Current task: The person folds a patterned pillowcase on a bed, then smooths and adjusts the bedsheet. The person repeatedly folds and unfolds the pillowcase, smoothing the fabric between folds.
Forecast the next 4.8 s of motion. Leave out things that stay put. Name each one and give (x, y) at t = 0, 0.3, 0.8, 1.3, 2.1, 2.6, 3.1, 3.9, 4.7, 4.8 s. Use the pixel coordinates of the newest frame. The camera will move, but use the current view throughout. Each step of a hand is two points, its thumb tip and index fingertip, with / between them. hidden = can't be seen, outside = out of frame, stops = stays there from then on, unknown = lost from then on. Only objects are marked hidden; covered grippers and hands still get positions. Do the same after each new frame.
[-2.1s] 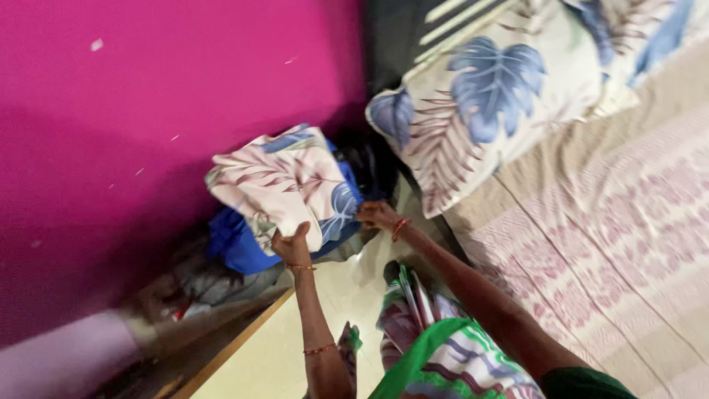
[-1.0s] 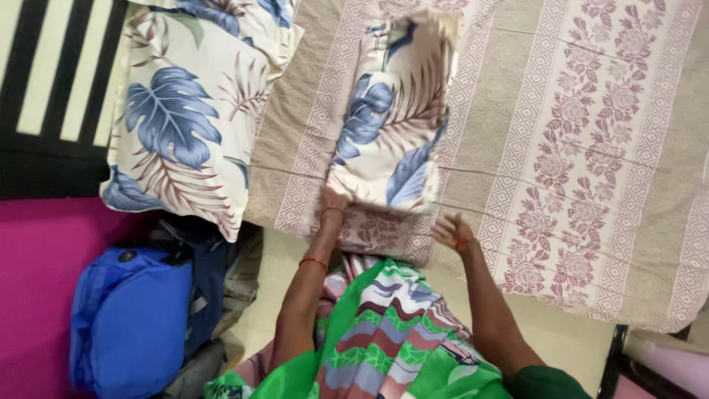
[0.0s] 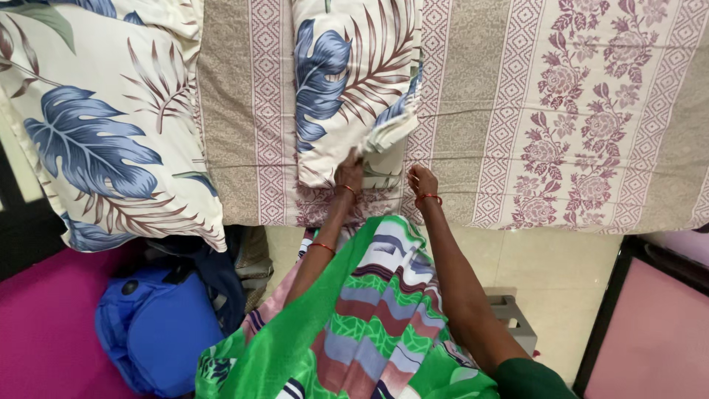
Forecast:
folded cream leaf-print pillowcase cloth: (357, 80) (370, 77) (381, 83) (385, 87) (377, 91) (337, 82) (299, 7) (327, 27) (318, 16) (345, 21)
left hand: (364, 160)/(355, 147) (374, 155)/(383, 138) (355, 164)/(333, 148) (348, 177)/(336, 150) (321, 182)/(317, 187) (280, 186)/(284, 187) outside (316, 67)/(294, 31) (315, 50)/(317, 28) (304, 27)/(314, 8)
right hand: (407, 163)/(409, 170) (405, 168)/(408, 166) (414, 164)/(410, 172) (408, 167)/(426, 160) (406, 191)/(414, 204) (396, 178)/(393, 184) outside outside (371, 72)/(361, 60) (365, 67)/(356, 60)

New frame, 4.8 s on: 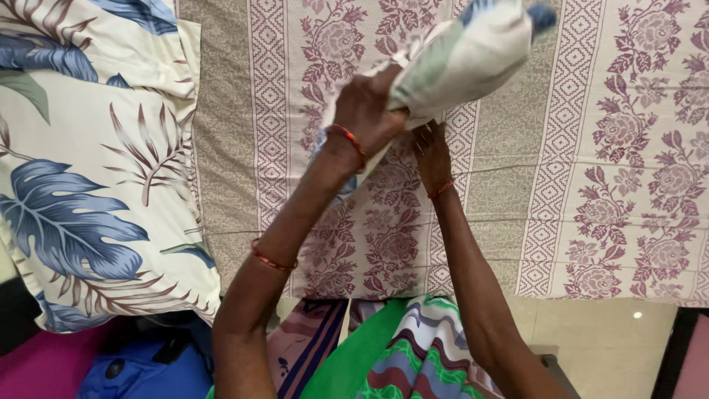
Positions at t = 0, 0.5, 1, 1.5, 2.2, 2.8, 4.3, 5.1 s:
folded cream leaf-print pillowcase cloth: (427, 83) (363, 122) (360, 118) (352, 129) (359, 130) (371, 138) (380, 169) (412, 169)
left hand: (392, 103)/(403, 81) (344, 152)/(301, 123) (385, 167)/(374, 145) (330, 146)/(314, 125) (368, 160)/(356, 134) (330, 99)/(284, 73) (390, 228)/(399, 213) (404, 219)/(383, 193)
right hand: (444, 125)/(425, 113) (441, 137)/(429, 134) (434, 141)/(422, 145) (378, 150)/(375, 133) (389, 143)/(401, 119) (393, 152)/(404, 129) (466, 216)/(428, 214) (439, 120)/(458, 92)

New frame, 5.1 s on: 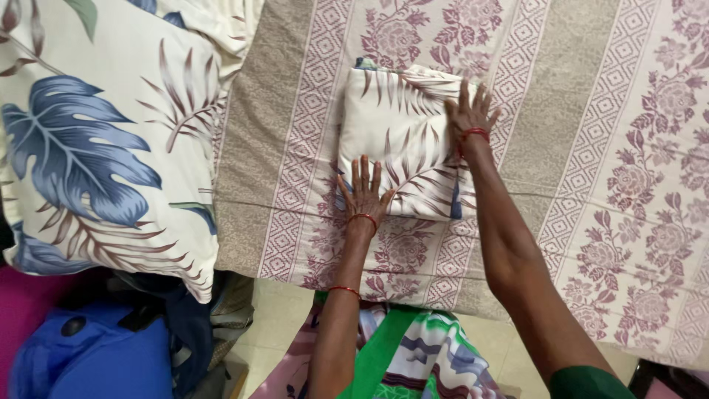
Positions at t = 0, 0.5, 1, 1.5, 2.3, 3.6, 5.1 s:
folded cream leaf-print pillowcase cloth: (410, 142) (422, 147) (443, 170) (407, 170) (385, 188) (356, 186) (369, 200)
left hand: (394, 189)/(378, 160) (392, 197)/(359, 166) (390, 210)/(349, 192) (425, 223)/(415, 203) (386, 201)/(374, 217) (434, 236)/(436, 223) (315, 198)/(316, 195)
right hand: (445, 100)/(465, 78) (449, 190)/(463, 184) (479, 206)/(476, 203) (425, 238)/(438, 219) (424, 187)/(425, 184) (447, 190)/(442, 177) (474, 190)/(474, 178)

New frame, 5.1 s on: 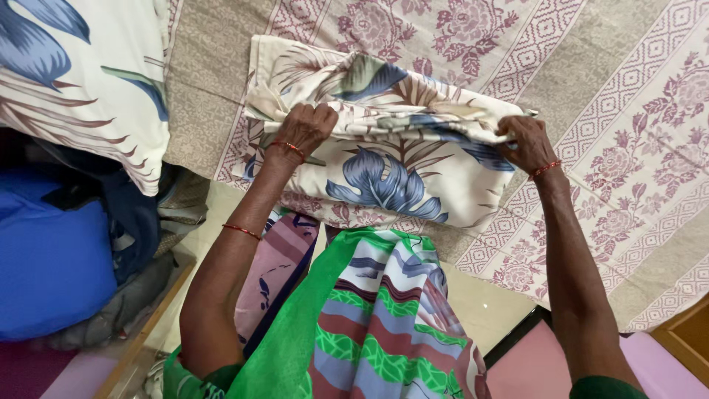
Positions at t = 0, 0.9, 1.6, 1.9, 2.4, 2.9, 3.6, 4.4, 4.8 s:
folded cream leaf-print pillowcase cloth: (382, 135) (375, 142) (414, 117) (421, 114) (438, 89) (385, 100) (529, 27) (409, 29) (409, 29)
cream pillow with blue leaf print: (78, 72) (78, 72) (78, 72) (78, 72) (78, 72) (78, 72) (78, 72) (78, 72) outside
left hand: (323, 119)/(326, 115) (347, 115)/(346, 82) (313, 136)/(290, 107) (297, 132)/(264, 127) (333, 157)/(311, 135) (462, 152)/(420, 117) (645, 54)/(632, 16) outside outside
right hand: (496, 148)/(501, 134) (384, 143)/(383, 118) (482, 188)/(504, 173) (506, 182)/(524, 179) (511, 169)/(534, 174) (421, 171)/(437, 154) (461, 154)/(464, 139) outside outside

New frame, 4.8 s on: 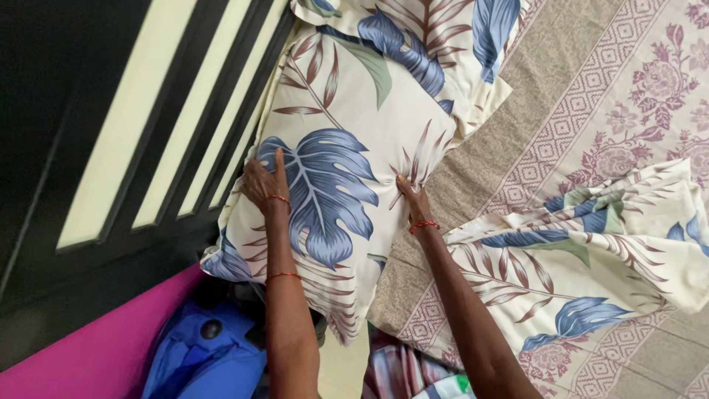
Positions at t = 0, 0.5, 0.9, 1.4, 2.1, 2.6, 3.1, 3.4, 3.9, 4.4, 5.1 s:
folded cream leaf-print pillowcase cloth: (582, 255) (582, 255) (582, 255) (582, 255) (582, 255) (582, 255) (582, 255) (614, 271) (613, 283) (633, 272) (618, 284)
cream pillow with blue leaf print: (338, 172) (318, 253) (335, 221) (360, 234) (481, 253) outside stops
left hand: (280, 151)/(255, 159) (244, 265)/(248, 267) (241, 227)/(243, 231) (289, 269)/(260, 256) (427, 279)/(381, 256) (428, 359)/(398, 351) outside outside/(522, 389) outside/(572, 390) (569, 353)/(559, 333) (555, 329)/(536, 332)
right hand: (401, 179)/(403, 176) (383, 259)/(379, 258) (406, 252)/(401, 241) (409, 247)/(406, 237) (432, 351)/(435, 309) outside (549, 376)/(531, 379) (545, 370)/(552, 384) (572, 374)/(611, 353) (580, 354)/(589, 335) outside/(703, 364)

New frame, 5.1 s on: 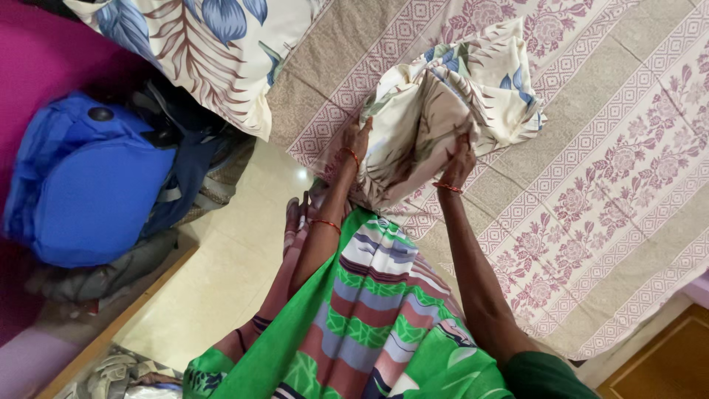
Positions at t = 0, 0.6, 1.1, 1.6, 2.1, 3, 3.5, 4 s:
folded cream leaf-print pillowcase cloth: (443, 116) (449, 121) (456, 146) (455, 127) (449, 143) (416, 153) (417, 136) (421, 128)
left hand: (372, 116)/(369, 136) (372, 129)/(375, 134) (358, 157)/(360, 167) (380, 176)/(372, 172) (365, 138)/(354, 145) (339, 110)/(334, 88) (357, 122)/(359, 90) (345, 183)/(341, 150)
right hand: (457, 133)/(457, 127) (401, 149)/(395, 136) (536, 116)/(528, 103) (512, 143)/(537, 142) (539, 167)/(531, 157) (489, 146)/(496, 127) (465, 101)/(485, 75) (540, 169)/(555, 168)

